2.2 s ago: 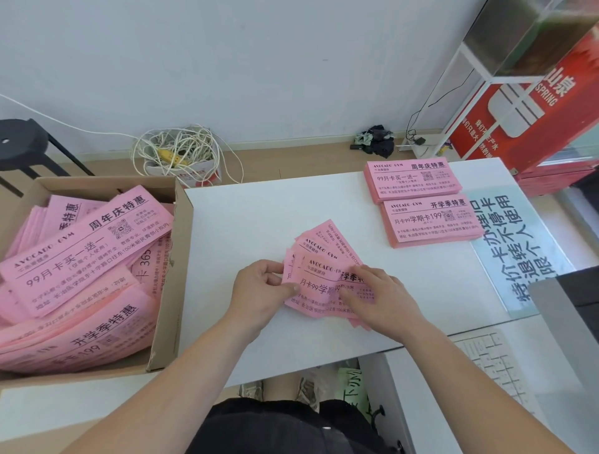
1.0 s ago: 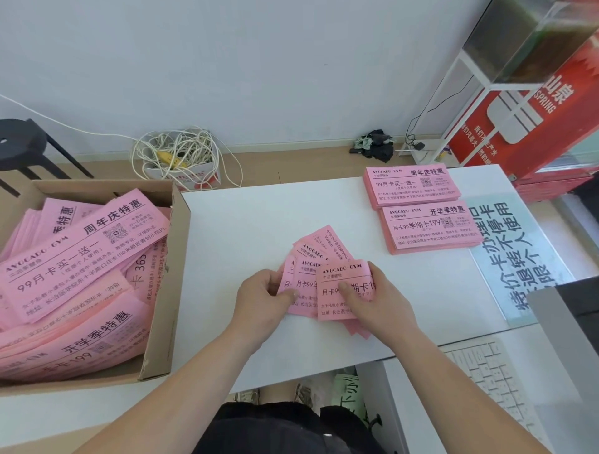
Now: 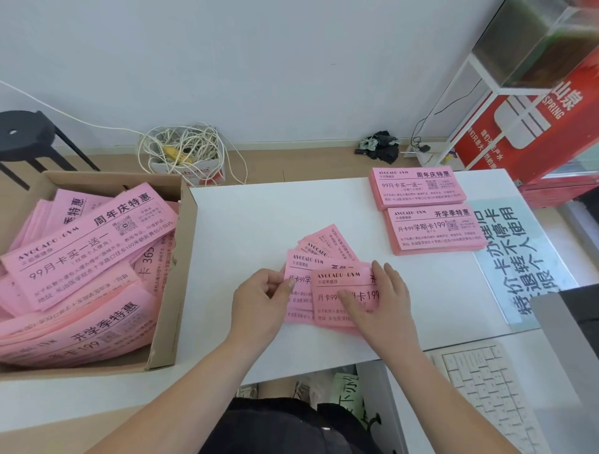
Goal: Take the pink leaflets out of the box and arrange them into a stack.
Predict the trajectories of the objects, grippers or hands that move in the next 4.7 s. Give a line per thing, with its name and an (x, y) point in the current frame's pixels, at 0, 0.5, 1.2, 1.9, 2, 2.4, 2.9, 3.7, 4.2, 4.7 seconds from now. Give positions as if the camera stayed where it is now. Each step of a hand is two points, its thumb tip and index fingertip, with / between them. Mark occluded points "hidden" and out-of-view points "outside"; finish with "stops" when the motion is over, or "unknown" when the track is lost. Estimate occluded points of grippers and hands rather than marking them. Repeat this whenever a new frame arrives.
bunch of pink back-to-school leaflets: (337, 292) (336, 293) (335, 300) (334, 298) (336, 298) (349, 301) (355, 297) (355, 287) stops
left hand: (291, 280)/(289, 284) (273, 281)/(269, 301) (277, 290)/(289, 286) (285, 301)/(282, 292) (270, 301)/(265, 286) (308, 302)/(315, 293) (335, 292)/(331, 279) (294, 266)/(298, 253) (326, 286)/(338, 288) (297, 249)/(297, 237)
right hand: (343, 289)/(378, 262) (331, 320)/(339, 283) (324, 323)/(359, 283) (320, 329)/(336, 297) (329, 337)/(348, 316) (331, 305)/(336, 300) (340, 281)/(326, 299) (348, 286)/(342, 292) (331, 260)/(334, 286) (353, 273)/(349, 289)

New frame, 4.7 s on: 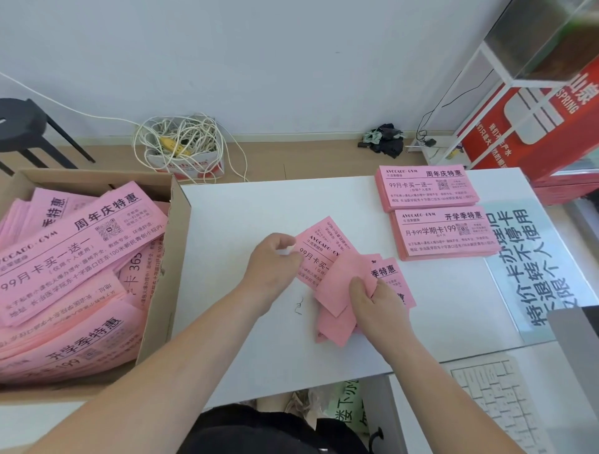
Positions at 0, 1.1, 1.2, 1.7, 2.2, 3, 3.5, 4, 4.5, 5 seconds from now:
bunch of pink back-to-school leaflets: (363, 295) (364, 298) (365, 298) (350, 297) (353, 295) (350, 313) (333, 301) (332, 294) (329, 281) (446, 231)
bunch of pink anniversary leaflets: (328, 248) (329, 252) (329, 252) (340, 264) stops
left hand: (298, 255)/(297, 241) (306, 276)/(299, 277) (307, 277)/(299, 279) (290, 260)/(297, 262) (318, 304)/(324, 294) (291, 316)/(301, 314) (288, 302)/(288, 292) (290, 297)/(288, 285) (269, 289)/(286, 274) (401, 239)/(403, 226)
right hand: (358, 282)/(354, 298) (349, 281)/(346, 298) (350, 280)/(347, 299) (342, 334)/(333, 300) (369, 333)/(346, 297) (405, 312)/(404, 308) (385, 301)/(381, 293) (387, 300)/(378, 286) (385, 290)/(374, 275) (499, 228)/(495, 210)

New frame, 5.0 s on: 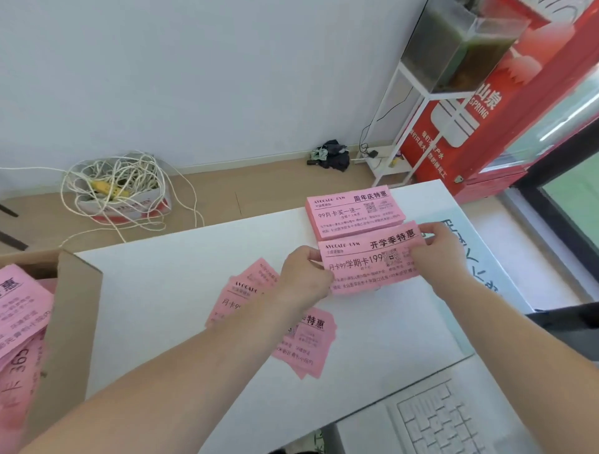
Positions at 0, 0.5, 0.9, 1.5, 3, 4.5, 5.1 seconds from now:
pink back-to-school leaflet: (281, 321) (281, 321) (281, 321) (268, 318) (272, 328) (265, 321) (286, 304)
bunch of pink anniversary leaflets: (277, 311) (277, 311) (277, 311) (277, 311) (261, 307) (276, 320) (276, 320)
left hand: (328, 275)/(328, 262) (332, 268)/(330, 257) (351, 277)/(350, 264) (203, 326)/(210, 309) (215, 317)/(218, 312) (224, 286)/(227, 295) (231, 276)/(235, 273)
right hand: (420, 248)/(415, 230) (419, 252)/(427, 222) (397, 277)/(404, 236) (282, 332)/(272, 306) (251, 319)/(267, 326) (249, 344)/(260, 314) (321, 289)/(338, 262)

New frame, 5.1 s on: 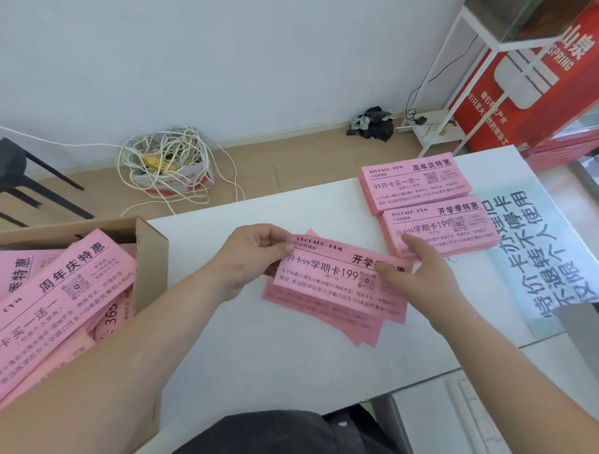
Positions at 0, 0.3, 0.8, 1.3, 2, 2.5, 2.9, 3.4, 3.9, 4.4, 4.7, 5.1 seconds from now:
pink back-to-school leaflet: (344, 277) (403, 234) (447, 228) (441, 229) stops
bunch of pink anniversary leaflets: (328, 309) (328, 309) (328, 309) (324, 290) (323, 285) (321, 286) (323, 286) (325, 285) (327, 286) (326, 286) (324, 286) (329, 288)
left hand: (290, 248)/(293, 245) (345, 233)/(346, 232) (397, 225)/(386, 223) (260, 274)/(267, 266) (275, 284)/(283, 274) (300, 330)/(312, 308) (287, 284)/(275, 271) (311, 297)/(309, 297) (298, 293)/(303, 292) (290, 287)/(285, 293) (266, 288)/(271, 285) (308, 245)/(306, 221)
right hand: (381, 264)/(399, 237) (451, 232)/(448, 231) (424, 240)/(430, 228) (324, 271)/(317, 263) (320, 278)/(311, 281) (310, 273)/(328, 298) (320, 275)/(331, 294) (322, 272)/(334, 293) (323, 267)/(329, 294) (325, 270)/(336, 294) (330, 277)/(337, 294) (323, 268)/(336, 293)

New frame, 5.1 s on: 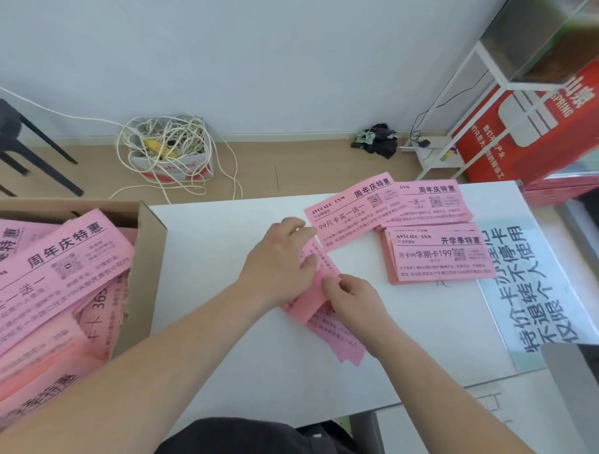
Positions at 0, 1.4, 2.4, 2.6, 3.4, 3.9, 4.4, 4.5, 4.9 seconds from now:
pink anniversary leaflet: (356, 211) (422, 189) (422, 199) stops
bunch of pink anniversary leaflets: (326, 298) (333, 311) (333, 311) (333, 311) (320, 299) stops
left hand: (311, 253)/(311, 228) (393, 198)/(388, 190) (366, 205)/(380, 189) (342, 217)/(351, 204) (299, 306)/(313, 294) (282, 319)/(296, 295) (265, 319)/(277, 296) (280, 313)/(285, 291) (277, 331)/(301, 332)
right hand: (324, 277)/(333, 304) (436, 190)/(446, 182) (445, 203)/(467, 193) (425, 202)/(439, 182) (310, 280)/(310, 289) (323, 291)/(335, 308) (316, 290)/(322, 305) (315, 288)/(332, 309) (323, 289)/(337, 307)

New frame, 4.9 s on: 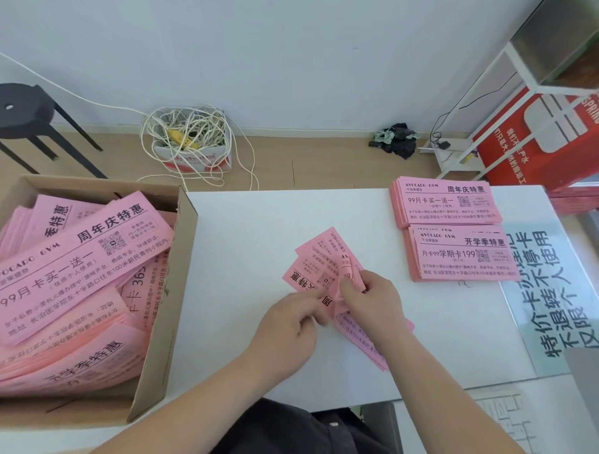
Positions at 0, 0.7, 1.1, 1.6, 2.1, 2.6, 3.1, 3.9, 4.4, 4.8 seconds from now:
bunch of pink anniversary leaflets: (341, 294) (345, 292) (348, 275) (357, 282) (339, 291) (337, 281) (336, 302) (345, 300) (336, 304) (351, 298)
left hand: (302, 318)/(327, 319) (330, 286)/(335, 289) (305, 241)/(313, 245) (332, 262)/(318, 235) (303, 292)/(326, 221) (333, 330)/(318, 279) (255, 337)/(256, 309) (294, 309)/(302, 300) (264, 351)/(247, 316) (281, 299)/(284, 308)
right hand: (347, 280)/(361, 298) (361, 277)/(369, 298) (389, 266)/(393, 288) (385, 260)/(386, 282) (347, 279)/(350, 288) (334, 280)/(337, 283) (321, 328)/(322, 303) (322, 305)/(322, 309) (302, 312)/(317, 299) (321, 308)/(317, 294)

